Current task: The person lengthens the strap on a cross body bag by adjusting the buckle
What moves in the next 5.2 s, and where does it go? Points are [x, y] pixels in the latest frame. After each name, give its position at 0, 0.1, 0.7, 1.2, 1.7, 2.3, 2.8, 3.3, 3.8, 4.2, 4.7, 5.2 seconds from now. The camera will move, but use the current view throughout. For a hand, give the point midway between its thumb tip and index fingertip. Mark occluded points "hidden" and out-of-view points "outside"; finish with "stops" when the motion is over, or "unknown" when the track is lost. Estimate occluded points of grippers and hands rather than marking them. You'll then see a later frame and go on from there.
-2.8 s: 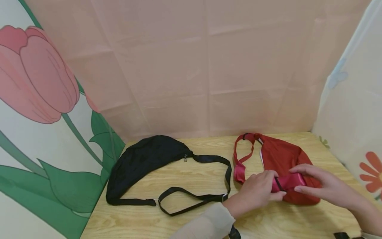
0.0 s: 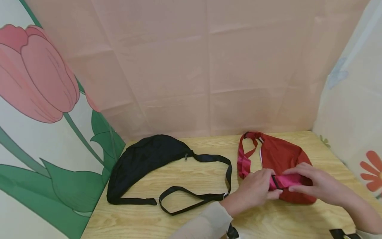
red crossbody bag with strap: [282, 158] [282, 158] [282, 158] [282, 158] [282, 158] [282, 159] [282, 158] [283, 159] [285, 159] [288, 158] [290, 159] [291, 159]
left hand: [285, 186] [284, 185] [284, 185] [285, 185] [285, 185] [283, 186] [281, 184] [278, 182] [277, 180] [275, 177] [272, 174] [272, 174]
right hand: [294, 184] [297, 182] [292, 182] [293, 182] [298, 183] [292, 184] [297, 179] [307, 165] [302, 178] [304, 177] [306, 176] [307, 176]

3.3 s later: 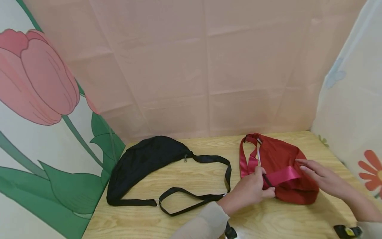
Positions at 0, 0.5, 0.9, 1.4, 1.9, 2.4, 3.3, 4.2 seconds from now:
red crossbody bag with strap: [282, 159] [284, 159] [286, 158] [288, 159] [289, 159] [292, 158] stops
left hand: [277, 182] [276, 180] [273, 177] [271, 174] stops
right hand: [306, 165] [301, 178] [302, 177] [305, 176] [306, 175] [293, 174] [281, 179] [282, 180]

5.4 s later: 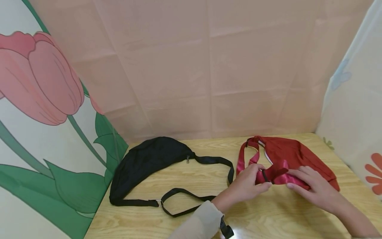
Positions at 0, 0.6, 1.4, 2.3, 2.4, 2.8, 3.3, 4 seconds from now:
right hand: [294, 182] [296, 181] [298, 180] [301, 180] [301, 180] [302, 180] [303, 180] [307, 179]

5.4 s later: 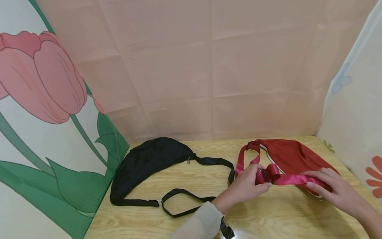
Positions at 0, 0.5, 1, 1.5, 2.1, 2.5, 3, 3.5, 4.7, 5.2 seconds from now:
right hand: [313, 181] [314, 181] [314, 180] [316, 181] [317, 182] [316, 181] [317, 180] [313, 182] [308, 183] [296, 186]

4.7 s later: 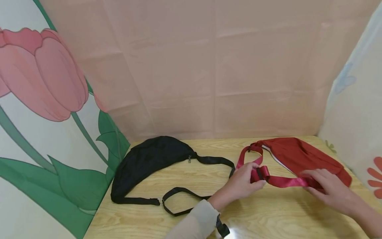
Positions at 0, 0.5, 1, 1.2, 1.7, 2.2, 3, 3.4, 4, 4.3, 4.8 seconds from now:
left hand: [270, 174] [270, 173] [270, 175] [269, 175] [269, 175] [269, 175] [267, 175] [268, 179] [273, 200] [274, 207] [273, 213]
right hand: [310, 183] [297, 186] [301, 185] [301, 184] [302, 183] [304, 184] [307, 184] [307, 186] [311, 196] [312, 200] [313, 204]

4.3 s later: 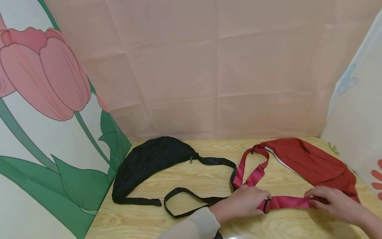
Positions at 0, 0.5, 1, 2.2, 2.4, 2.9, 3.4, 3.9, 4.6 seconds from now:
left hand: [277, 209] [276, 215] [275, 218] [263, 198] [264, 200] [263, 195] [257, 193] [252, 187] [245, 190]
right hand: [316, 202] [316, 206] [309, 196] [288, 152] [287, 152] [287, 152] [289, 150] stops

